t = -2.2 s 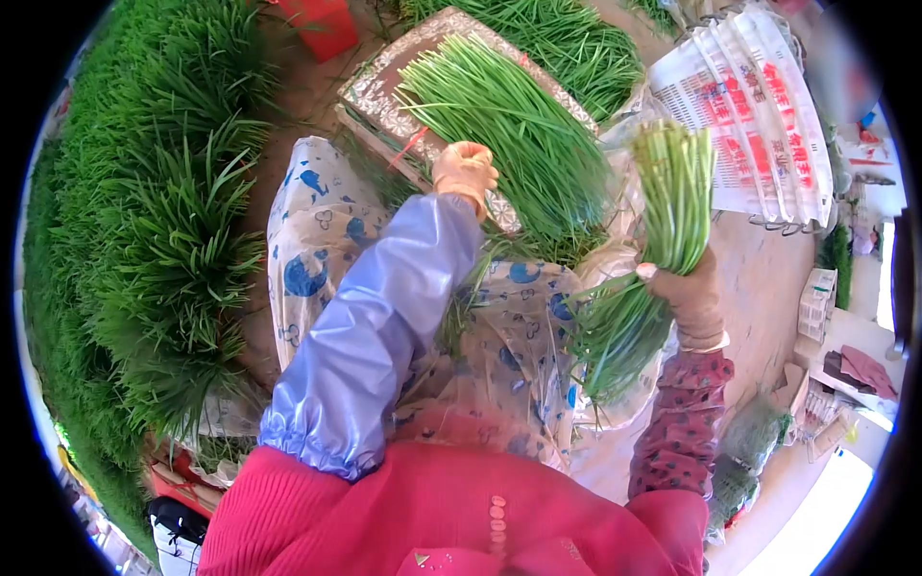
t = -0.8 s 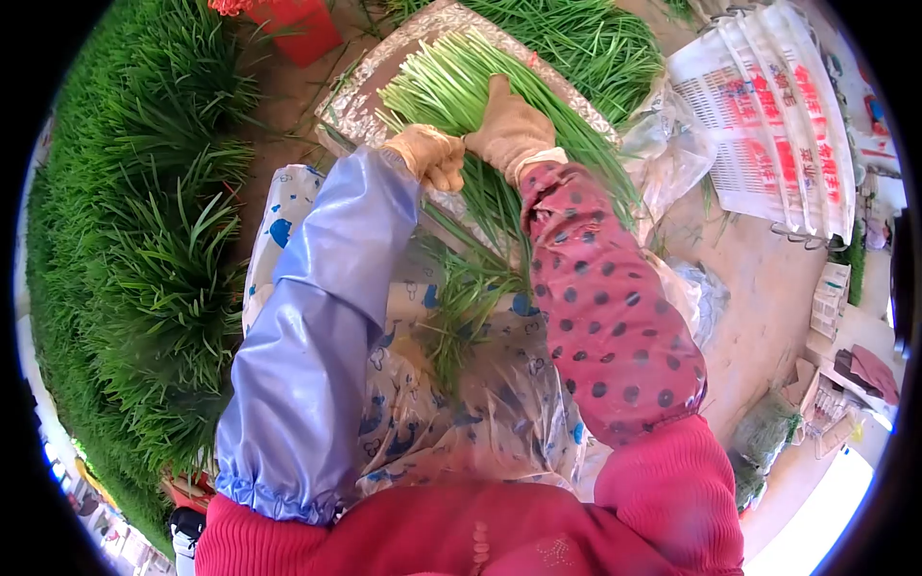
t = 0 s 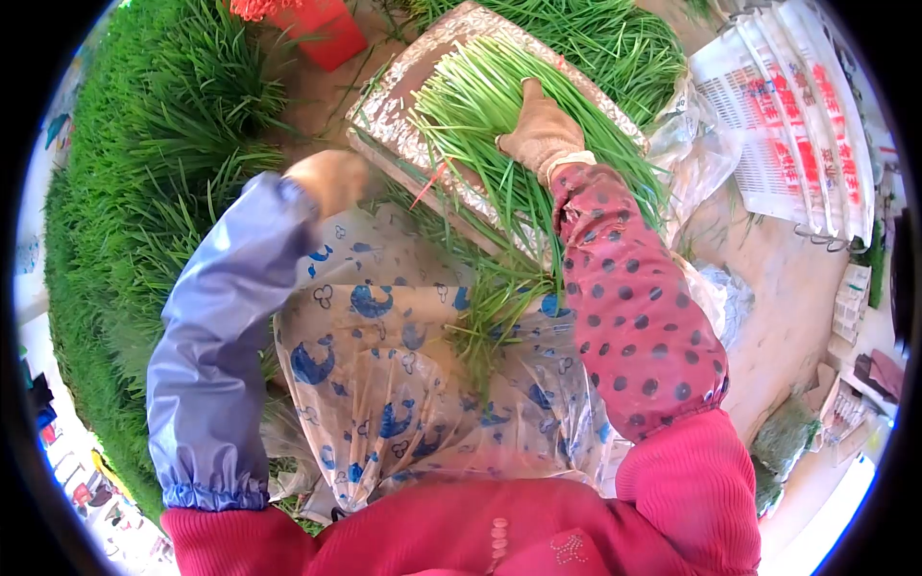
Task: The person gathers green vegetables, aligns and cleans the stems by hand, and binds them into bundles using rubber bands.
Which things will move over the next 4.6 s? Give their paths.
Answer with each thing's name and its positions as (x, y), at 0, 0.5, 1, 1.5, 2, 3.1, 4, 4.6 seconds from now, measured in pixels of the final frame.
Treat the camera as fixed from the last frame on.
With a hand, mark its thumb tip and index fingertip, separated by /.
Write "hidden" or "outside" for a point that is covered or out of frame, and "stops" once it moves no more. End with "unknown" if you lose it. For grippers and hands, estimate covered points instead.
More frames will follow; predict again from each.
large bundle of green chives: (511, 118) (504, 101) (537, 115) (528, 125) (504, 125) (541, 123) (525, 129) (516, 117)
red binding band: (431, 183) (431, 183) (431, 183) (562, 54) hidden (539, 68) (433, 180) (440, 166)
left hand: (350, 199)/(346, 193) (486, 172)/(482, 150) (445, 131)/(489, 99) (485, 117)/(525, 76) (492, 117)/(517, 78) (501, 117)/(520, 85) (421, 144)/(453, 143) (424, 190)/(442, 187)
right hand: (509, 139)/(534, 99) (501, 138)/(522, 92) (498, 140)/(515, 82) (557, 104)/(554, 83) (520, 69)/(512, 61) (536, 64)/(539, 68) (526, 82)/(533, 85) (528, 78)/(534, 81)

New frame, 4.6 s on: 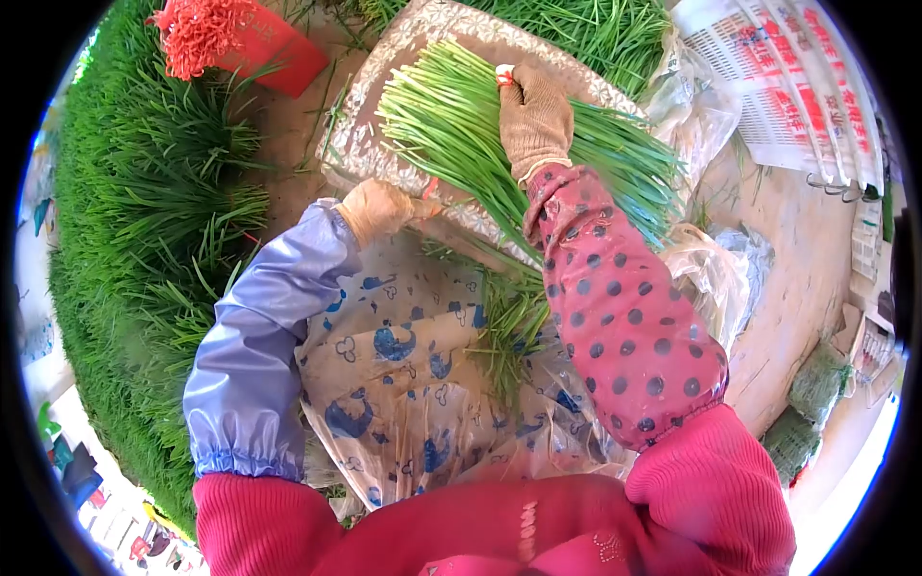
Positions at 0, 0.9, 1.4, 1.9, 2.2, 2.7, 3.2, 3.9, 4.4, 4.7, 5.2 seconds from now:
large bundle of green chives: (497, 132) (545, 151) (548, 154) (555, 155) (543, 152) (557, 154) (545, 130) (533, 152) (544, 91) (616, 90) (552, 138)
red binding band: (429, 189) (476, 115) (476, 119) (471, 121) (467, 122) (461, 124) (462, 120) (462, 115) (475, 144) (484, 167) (490, 128)
left hand: (417, 217)/(435, 209) (475, 141)/(474, 154) (478, 141)/(478, 155) (480, 156)/(475, 152) (490, 139)/(499, 113) (488, 153)/(504, 105) (500, 108)/(504, 103) (473, 98)/(481, 95) (448, 115)/(452, 103) (445, 77)/(456, 73) (492, 116)/(492, 106)
right hand: (502, 78)/(511, 79) (489, 113)/(490, 108) (485, 119)/(483, 109) (476, 117)/(472, 119) (480, 115)/(478, 113) (479, 109)/(475, 99) (511, 59)/(518, 62) (629, 185)/(639, 136) unknown

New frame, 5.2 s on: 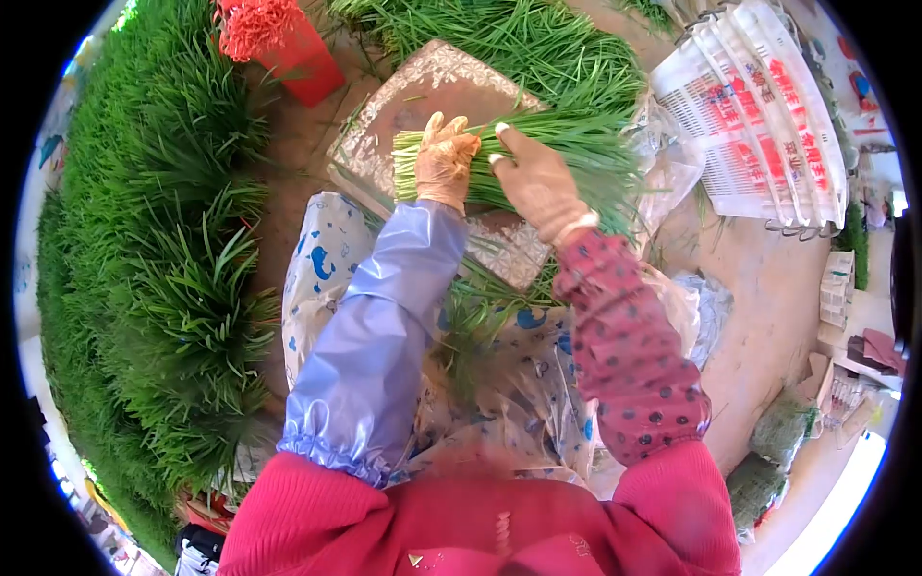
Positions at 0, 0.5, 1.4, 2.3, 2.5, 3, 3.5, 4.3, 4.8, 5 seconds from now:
large bundle of green chives: (519, 161) (516, 161) (547, 182) (522, 150) (505, 127) (158, 277) (150, 386) (197, 245) (218, 216) (239, 205)
red binding band: (473, 151) (470, 175) (467, 206) (500, 167) (453, 155) (154, 412) hidden hidden hidden hidden
left hand: (475, 143)/(476, 134) (467, 196)/(457, 126) (442, 181)/(461, 135) (322, 447)/(318, 429) (323, 425)/(317, 400) (165, 400)/(163, 344) (206, 420)/(201, 394) (214, 275)/(208, 267) (223, 283)/(205, 273) (222, 279)/(204, 267)
right hand: (496, 159)/(496, 147) (470, 126)/(458, 124) (469, 243)/(462, 238) (571, 186)/(570, 132) (552, 135)/(541, 83) (63, 352)/(54, 362) (206, 437)/(206, 440) (232, 226)/(200, 218) (612, 324)/(610, 297) (646, 393)/(652, 368)

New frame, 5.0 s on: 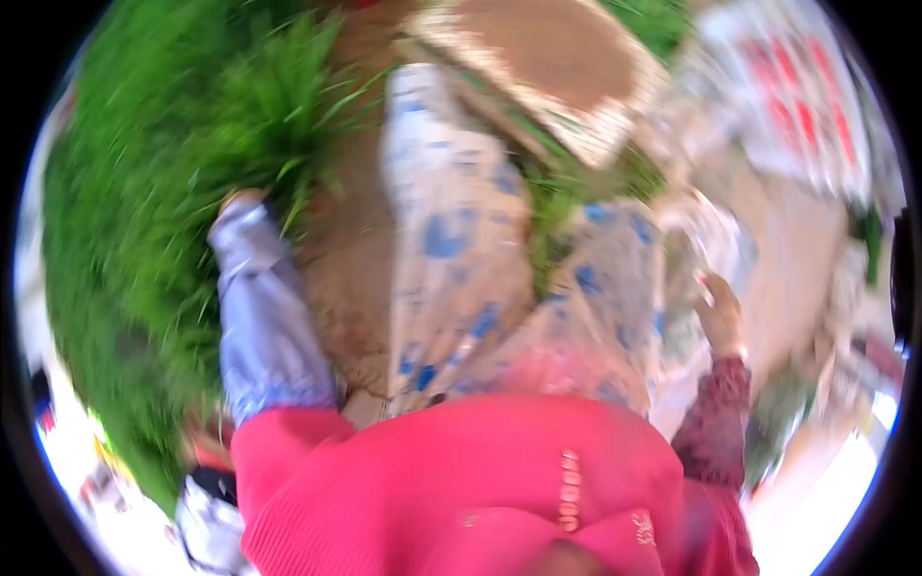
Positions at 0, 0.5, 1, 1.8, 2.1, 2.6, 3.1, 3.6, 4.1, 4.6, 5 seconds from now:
large bundle of green chives: (281, 108) (258, 119) stops
translucent plastic bag: (699, 274) (684, 268) (678, 275) (651, 257) (651, 257) (651, 257) (650, 246) (691, 235) stops
loose bunch of green chives: (664, 272) (664, 272) (664, 272) (650, 244) (645, 249) (634, 245) (647, 223) (661, 233) (665, 230) (668, 240) (661, 239)
left hand: (252, 196)/(231, 186) (208, 150)/(193, 144) unknown
right hand: (698, 298)/(701, 275) (647, 363)/(653, 351) (647, 306)/(649, 297) (638, 242)/(666, 244) (627, 230)/(649, 229) (614, 224)/(639, 224) (630, 230)/(646, 230) (646, 242)/(663, 243) (644, 241)/(666, 235) (659, 239)/(664, 237) (654, 235)/(656, 234)

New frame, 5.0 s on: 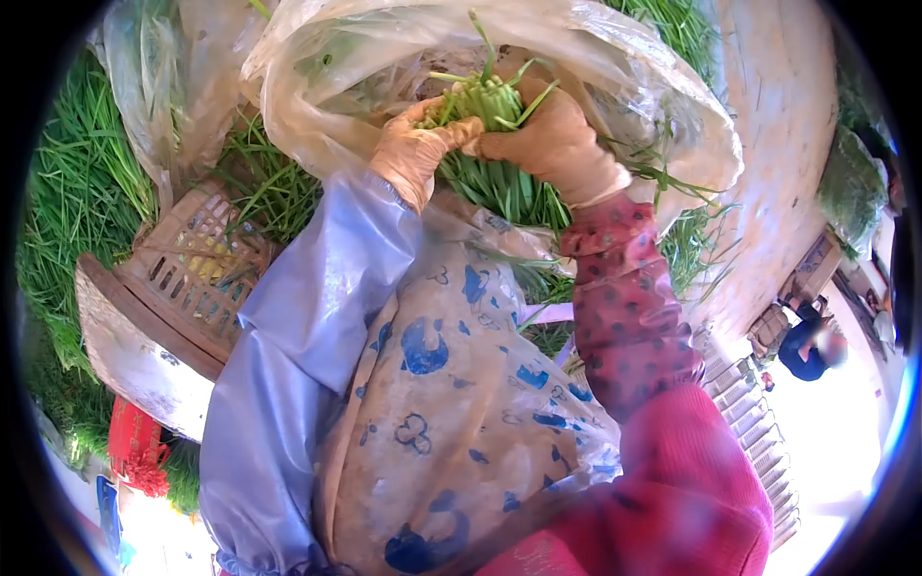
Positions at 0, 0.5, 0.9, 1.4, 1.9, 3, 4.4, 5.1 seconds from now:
loose bunch of green chives: (490, 137) (526, 140) (497, 139) (662, 156) (825, 346) outside outside outside
left hand: (472, 118)/(463, 101) (463, 123)/(454, 91) (464, 124)/(468, 109) (366, 59)/(333, 63) outside/(125, 515) outside outside outside
right hand: (472, 144)/(483, 104) (516, 113)/(528, 86) (466, 150)/(479, 104) (682, 136)/(707, 110) (880, 280)/(883, 250) outside outside outside

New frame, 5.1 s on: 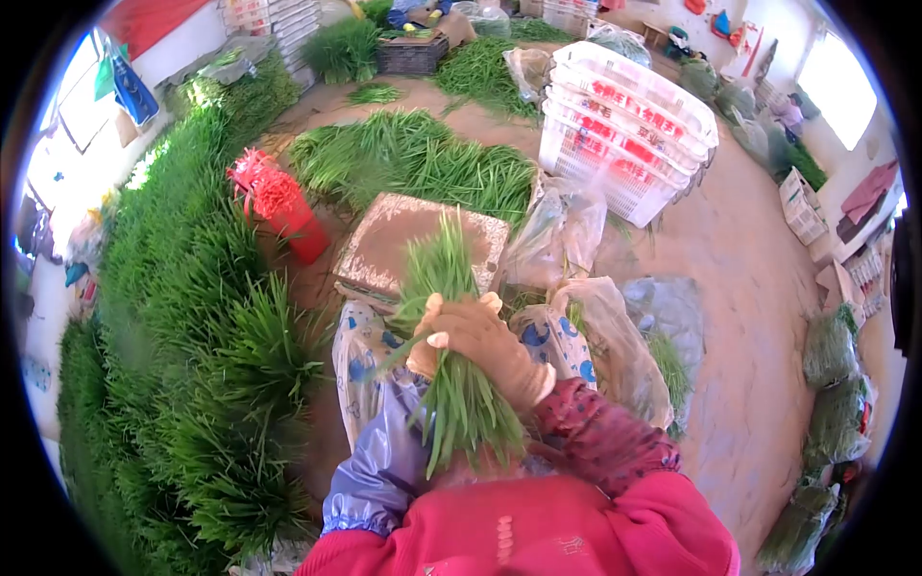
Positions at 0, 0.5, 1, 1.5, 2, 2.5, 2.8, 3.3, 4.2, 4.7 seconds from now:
loose bunch of green chives: (449, 346) (494, 309) (523, 376) (529, 385) (541, 384) (552, 365) (540, 368) (485, 398) (553, 360) (535, 337)
left hand: (436, 321)/(464, 297) (496, 365)/(511, 350) (480, 424)/(485, 425) (477, 436)/(479, 428) (484, 416)/(509, 397) (485, 348)/(550, 349) (474, 360)/(537, 359) (523, 401)/(553, 389) (490, 369)/(508, 333) (471, 368)/(484, 340)
right hand: (454, 357)/(437, 337) (501, 340)/(485, 317) (627, 320)/(617, 318) (719, 361)/(717, 363) (634, 375)/(634, 377) (668, 475)/(666, 478) (662, 419)/(664, 417) (609, 379)/(608, 372) (648, 351)/(629, 335) (636, 332)/(634, 313)

